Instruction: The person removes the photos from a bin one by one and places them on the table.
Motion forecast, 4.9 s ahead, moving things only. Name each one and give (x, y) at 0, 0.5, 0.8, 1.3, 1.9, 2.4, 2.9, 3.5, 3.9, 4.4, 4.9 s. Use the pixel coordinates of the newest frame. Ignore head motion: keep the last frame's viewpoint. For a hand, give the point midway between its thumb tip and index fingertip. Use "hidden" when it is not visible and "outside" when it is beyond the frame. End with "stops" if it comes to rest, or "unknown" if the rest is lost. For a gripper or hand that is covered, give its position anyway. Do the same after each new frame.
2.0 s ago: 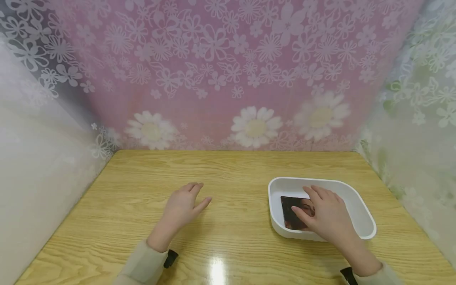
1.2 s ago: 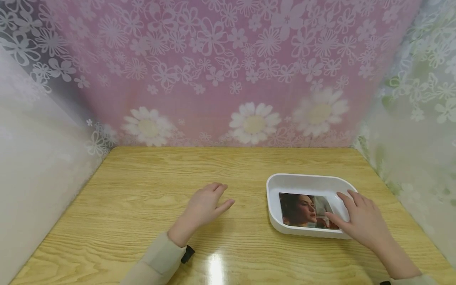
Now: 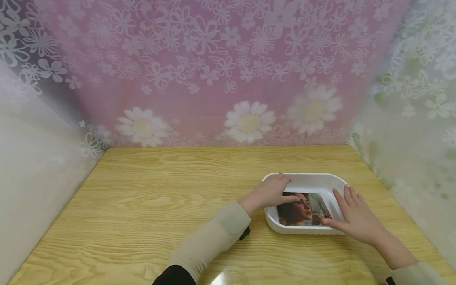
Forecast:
photo of a red-haired woman's face: (302, 209) (302, 209) (301, 209) (302, 208) (303, 207) (301, 192) (278, 163) (239, 162) (238, 173) (237, 176) (237, 179)
left hand: (299, 189) (295, 206) (293, 212) (292, 211) (295, 196) (293, 180) (263, 168) (230, 170) (231, 179) (229, 186) (230, 189)

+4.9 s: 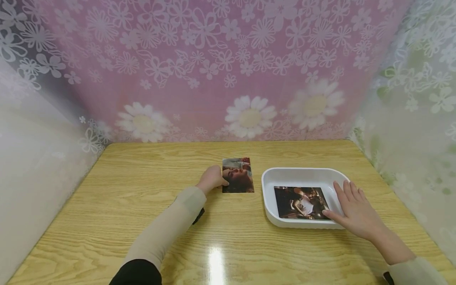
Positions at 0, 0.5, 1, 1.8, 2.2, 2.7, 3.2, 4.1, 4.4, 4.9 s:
photo of a dancing couple: (301, 203) (301, 203) (301, 203) (301, 203) (301, 203) (302, 203) (304, 203) (303, 201) (300, 186) (270, 155)
left hand: (231, 185) (237, 175) (270, 167) (302, 192) (297, 203) (295, 206) (294, 203) (298, 184) (292, 172) (255, 156)

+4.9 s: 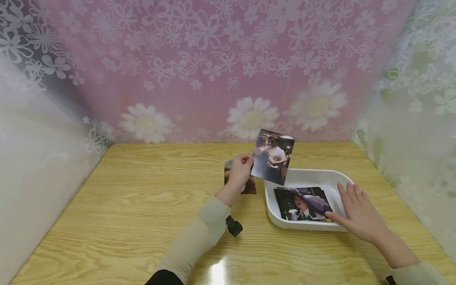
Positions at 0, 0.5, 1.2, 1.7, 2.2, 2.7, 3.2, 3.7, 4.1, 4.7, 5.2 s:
photo of a dancing couple: (273, 157) (219, 163) (202, 172) (201, 175) stops
left hand: (258, 157) (212, 166) (195, 177) (197, 184) (197, 183) (198, 179) (221, 168) (265, 169) (294, 177) (304, 187) (299, 202)

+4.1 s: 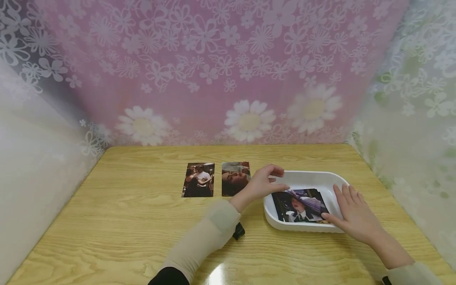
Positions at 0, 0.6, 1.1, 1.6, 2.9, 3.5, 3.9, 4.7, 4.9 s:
photo of a woman in a purple hat: (301, 205) (301, 205) (301, 205) (300, 205) (302, 207) (302, 204) (303, 204) (297, 193) (295, 183)
left hand: (291, 179) (301, 188) (296, 203) (292, 207) (293, 204) (294, 197) (294, 195) (294, 179) (286, 172)

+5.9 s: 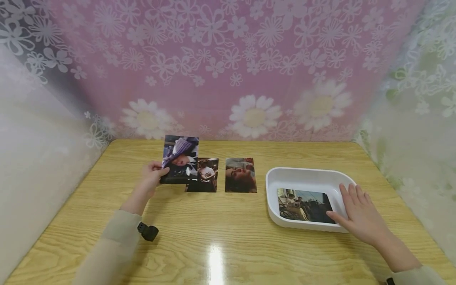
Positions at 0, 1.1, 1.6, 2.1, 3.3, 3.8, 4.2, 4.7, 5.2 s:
photo of a woman in a purple hat: (180, 159) (164, 172) stops
left hand: (173, 168) (158, 181) (158, 182) (164, 178) (263, 171) (303, 181) (309, 187) (307, 200) (298, 203)

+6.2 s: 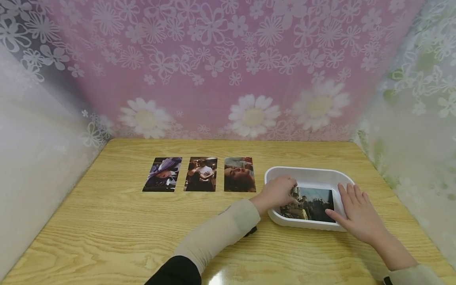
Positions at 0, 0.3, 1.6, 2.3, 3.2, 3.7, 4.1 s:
photo of people on a ship deck: (307, 203) (307, 204) (294, 170) (246, 183) (239, 225) stops
left hand: (300, 195) (302, 193) (277, 164) (233, 194) (227, 236) (227, 237) (230, 230)

